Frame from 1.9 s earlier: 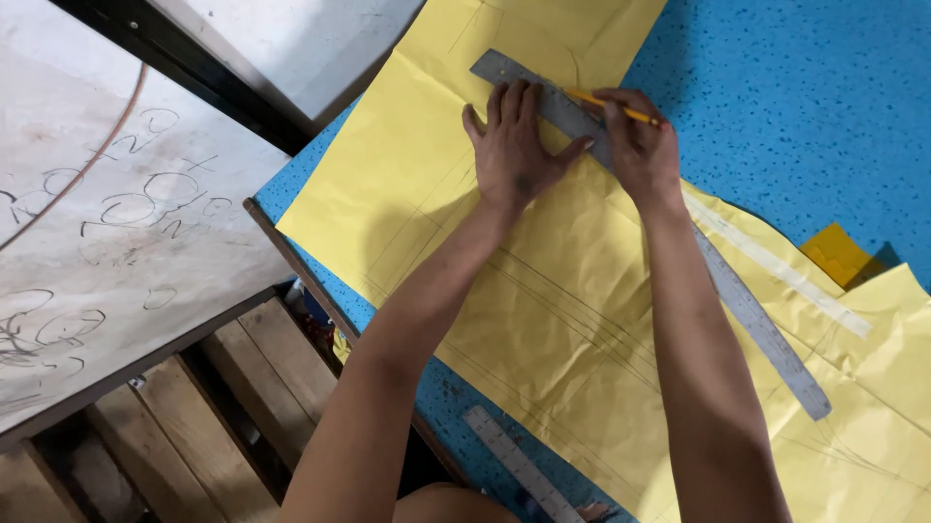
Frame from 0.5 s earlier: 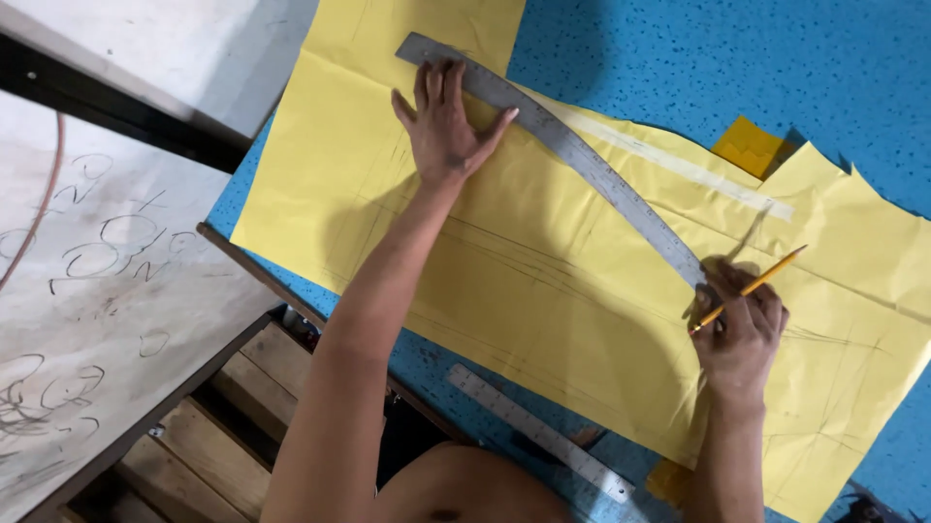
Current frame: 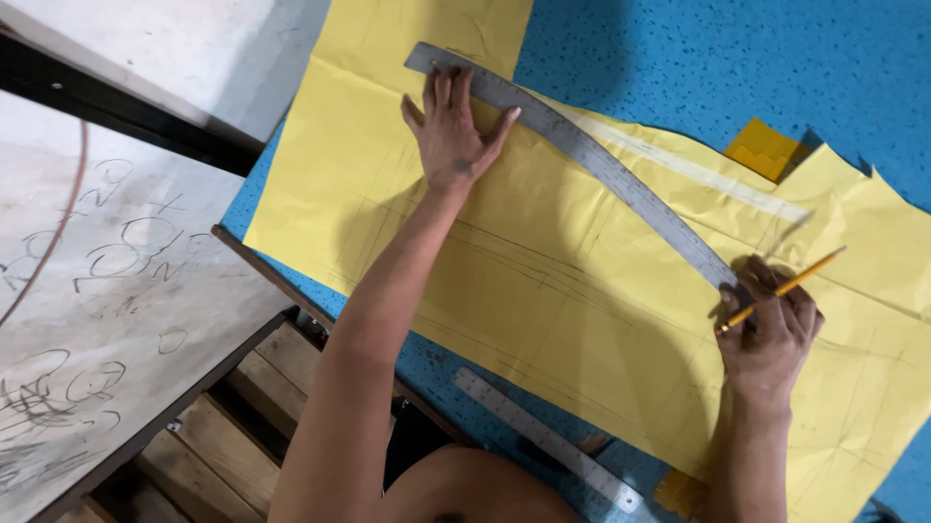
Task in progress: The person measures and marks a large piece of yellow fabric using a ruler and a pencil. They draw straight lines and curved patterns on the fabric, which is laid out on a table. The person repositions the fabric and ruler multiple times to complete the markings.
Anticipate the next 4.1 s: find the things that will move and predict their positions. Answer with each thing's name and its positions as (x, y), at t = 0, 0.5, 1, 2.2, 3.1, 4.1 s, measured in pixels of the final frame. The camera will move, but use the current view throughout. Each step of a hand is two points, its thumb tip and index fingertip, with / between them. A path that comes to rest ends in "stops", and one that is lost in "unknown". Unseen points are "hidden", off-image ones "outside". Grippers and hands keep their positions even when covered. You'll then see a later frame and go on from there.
curved metal ruler: (594, 157) (597, 157) (593, 155) (644, 191) (634, 182) (645, 189)
yellow pencil: (781, 289) (787, 288) (760, 252) (522, 70) (512, 68) (519, 65)
right hand: (733, 288)/(738, 272) (741, 285)/(746, 268) (741, 267)/(732, 228) (521, 69)/(513, 58) (507, 71)/(502, 58) (515, 64)/(504, 57)

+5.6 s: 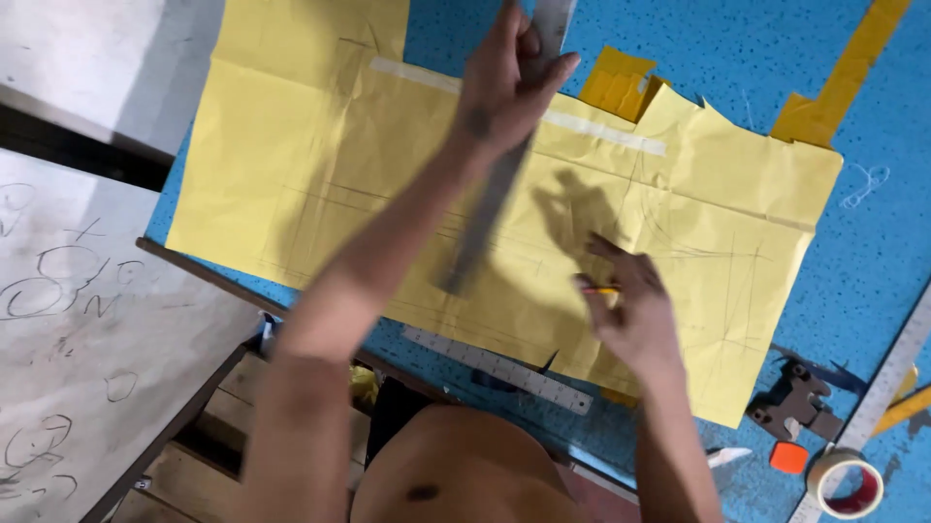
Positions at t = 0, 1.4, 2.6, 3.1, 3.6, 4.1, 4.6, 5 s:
curved metal ruler: (521, 123) (531, 133) (524, 135) (523, 135) (551, 144) (554, 144) (566, 131) (568, 131)
yellow pencil: (604, 291) (668, 171) (555, 113) (769, 131) (697, 149) (696, 158) (706, 142) (704, 144)
left hand: (569, 61)/(524, 57) (517, 173)/(507, 143) (512, 172)/(515, 140) (511, 172)/(516, 138) (461, 130)/(464, 124) (453, 104)/(419, 72) (462, 99)/(408, 70) (459, 99)/(405, 70)
right hand: (580, 281)/(596, 240) (658, 152)/(661, 141) (563, 90)/(540, 112) (778, 127)/(759, 140) (678, 169)/(681, 156) (658, 188)/(678, 155) (670, 161)/(686, 138) (668, 159)/(684, 139)

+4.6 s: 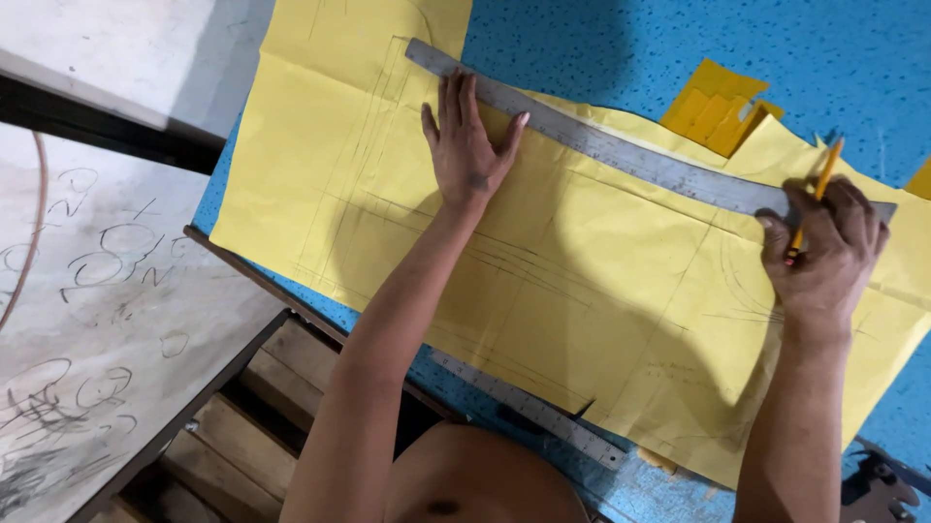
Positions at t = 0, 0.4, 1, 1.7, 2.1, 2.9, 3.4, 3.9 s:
curved metal ruler: (640, 163) (642, 164) (642, 162) (640, 156) (639, 154) (618, 149) stops
yellow pencil: (816, 196) (812, 198) (812, 198) (815, 193) (711, 203) (626, 129) (750, 221) (748, 229)
left hand: (524, 115)/(468, 76) (521, 115)/(465, 76) (521, 115)/(466, 79) (525, 113)/(469, 76) (524, 113)/(468, 75) (527, 115)/(467, 80) (548, 133)/(522, 99) (580, 158)/(567, 123)
right hand: (764, 214)/(789, 186) (762, 211)/(786, 186) (765, 208)/(786, 186) (768, 204)/(790, 180) (692, 183)/(684, 158) (619, 128)/(625, 130) (730, 239)/(734, 204) (722, 236)/(738, 203)

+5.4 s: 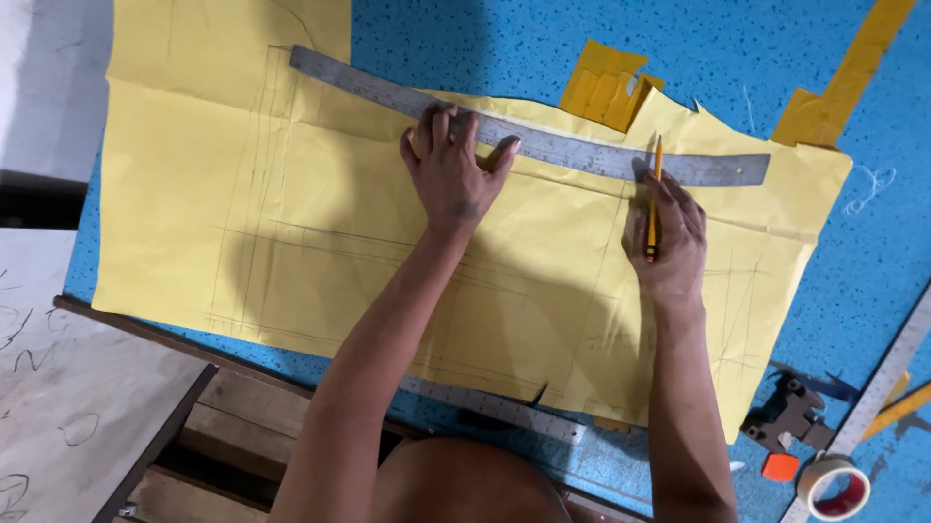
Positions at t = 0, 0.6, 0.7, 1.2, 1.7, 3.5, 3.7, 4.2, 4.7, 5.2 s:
curved metal ruler: (527, 142) (528, 148) (534, 145) (540, 160) (723, 180) outside stops
yellow pencil: (655, 196) (558, 117) (582, 119) (670, 163) (776, 274) hidden (701, 453) (664, 390) (667, 390) (694, 377)
large yellow pattern sheet: (465, 240) (465, 240) (465, 240) (465, 240) (465, 240) (496, 232) (493, 230) (500, 230) (504, 224) (520, 215)
left hand: (517, 140)/(475, 122) (524, 138)/(474, 126) (520, 138)/(474, 122) (504, 155)/(476, 118) (477, 194)/(443, 146) (489, 210)/(460, 155) (488, 210)/(461, 155) (488, 206)/(460, 151) (488, 202)/(460, 146) (480, 259)/(464, 201)
right hand: (638, 205)/(641, 177) (547, 107)/(529, 113) (573, 118)/(558, 116) (649, 186)/(654, 157) (762, 250)/(768, 257) unknown

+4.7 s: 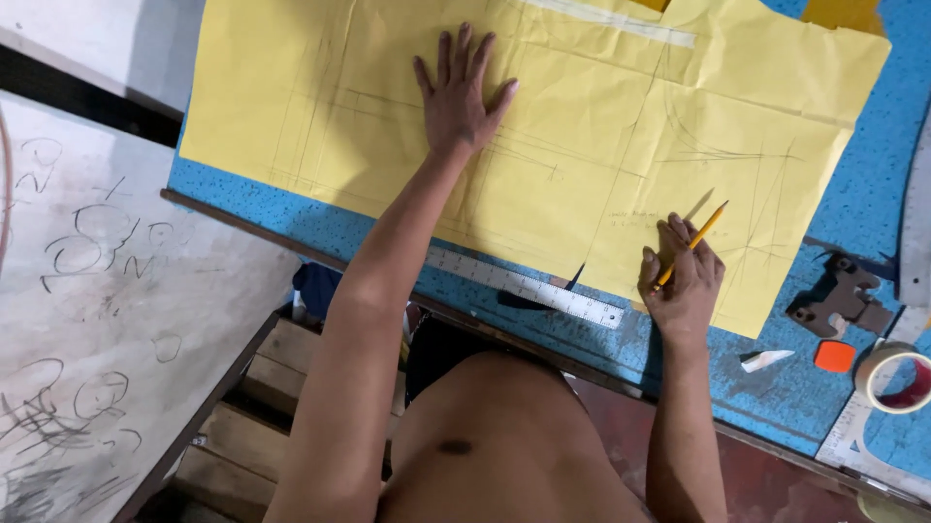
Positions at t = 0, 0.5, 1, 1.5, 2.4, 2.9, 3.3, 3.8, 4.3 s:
yellow pencil: (691, 244) (719, 229) (716, 221) (716, 221) (511, 254) (515, 264) (500, 243) (518, 209) (515, 127)
short straight metal ruler: (525, 288) (525, 288) (525, 288) (519, 291) (425, 191) (407, 186) (428, 145) (479, 81) (485, 75)
left hand: (514, 80)/(488, 32) (507, 131)/(492, 81) (524, 285)/(518, 251) (509, 292)/(507, 274) (408, 193)/(409, 192) (386, 186)/(389, 186) (419, 163)/(414, 132) (471, 127)/(486, 35) (480, 119)/(491, 26)
right hand: (652, 252)/(662, 227) (676, 237)/(688, 210) (674, 229)/(684, 206) (675, 230)/(685, 205) (503, 272)/(502, 231) (505, 269)/(512, 235) (489, 250)/(498, 221) (501, 215)/(517, 190) (508, 134)/(519, 116)

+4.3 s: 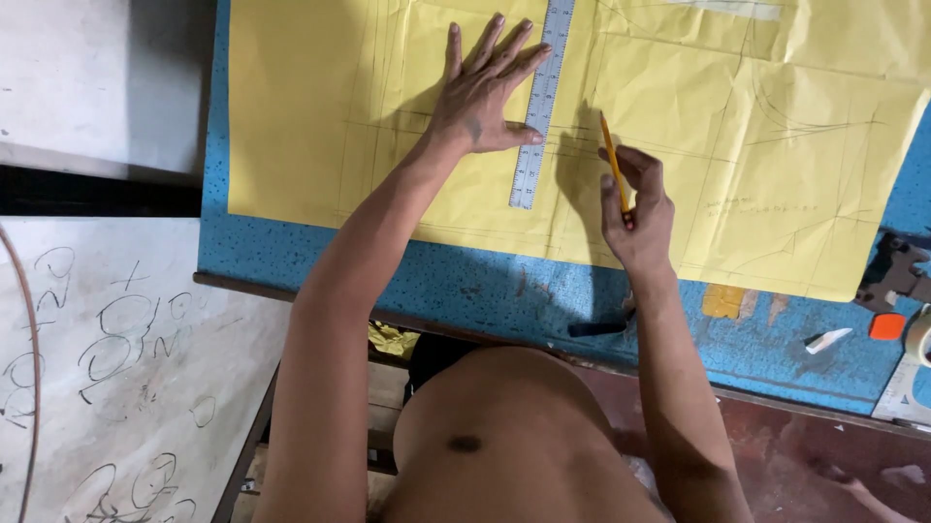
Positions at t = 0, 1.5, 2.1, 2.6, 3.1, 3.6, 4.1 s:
yellow pencil: (615, 169) (596, 44) hidden hidden (565, 252) (580, 255) (562, 210)
short straight metal ruler: (541, 96) (542, 100) (541, 111) (542, 116) (540, 121) (528, 166) (532, 166)
left hand: (542, 145)/(546, 44) (546, 143)/(550, 44) (548, 143)/(549, 47) (546, 148)/(542, 59) (543, 149)/(536, 58) (529, 216)/(532, 125) (538, 219)/(534, 127)
right hand: (607, 176)/(619, 156) (584, 44)/(595, 13) unknown

